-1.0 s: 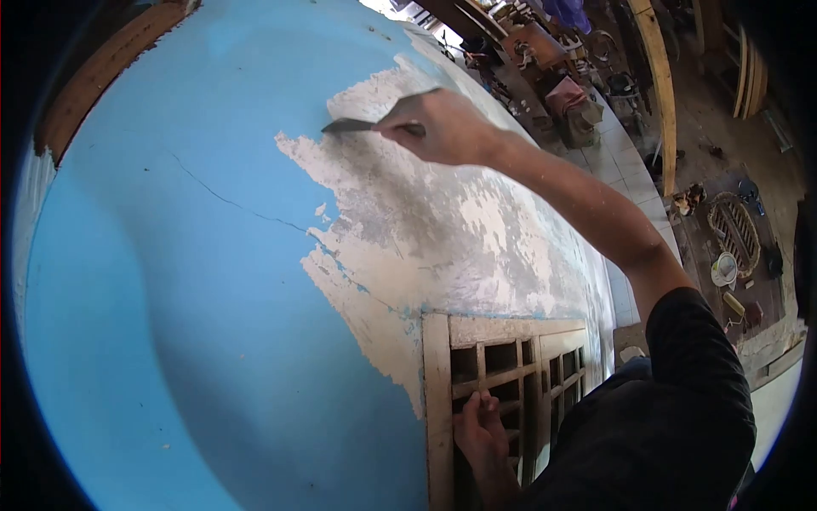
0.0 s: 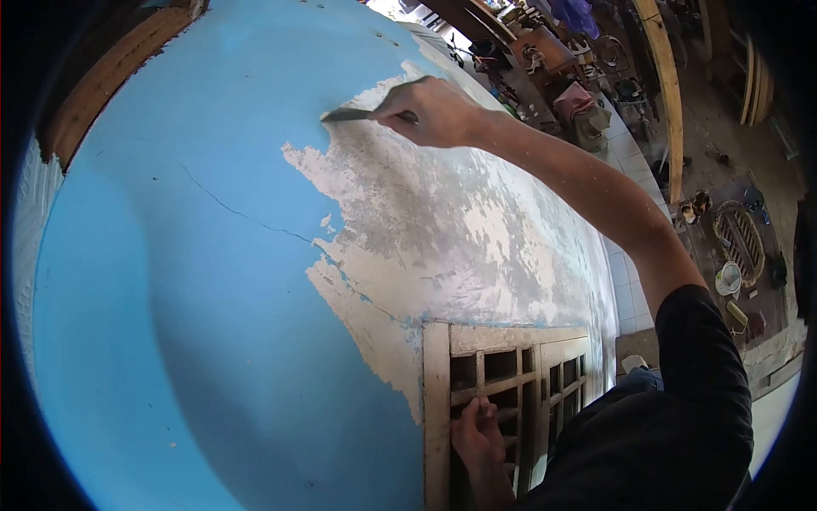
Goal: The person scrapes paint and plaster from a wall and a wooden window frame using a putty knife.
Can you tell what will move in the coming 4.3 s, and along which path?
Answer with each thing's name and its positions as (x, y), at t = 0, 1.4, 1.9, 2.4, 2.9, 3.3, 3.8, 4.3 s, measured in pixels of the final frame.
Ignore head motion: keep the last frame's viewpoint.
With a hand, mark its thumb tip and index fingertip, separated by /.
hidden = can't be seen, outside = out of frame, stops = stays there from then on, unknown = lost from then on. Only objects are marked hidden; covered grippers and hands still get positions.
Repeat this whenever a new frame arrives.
metal putty knife: (357, 115) (343, 98) (326, 80) (330, 85) (347, 92) (358, 101) (359, 102) (354, 108)
right hand: (390, 124)/(380, 122) (368, 103)/(360, 100) (352, 83)/(340, 84) (356, 88)/(350, 82) (370, 91)/(364, 89) (383, 111)/(373, 113) stops

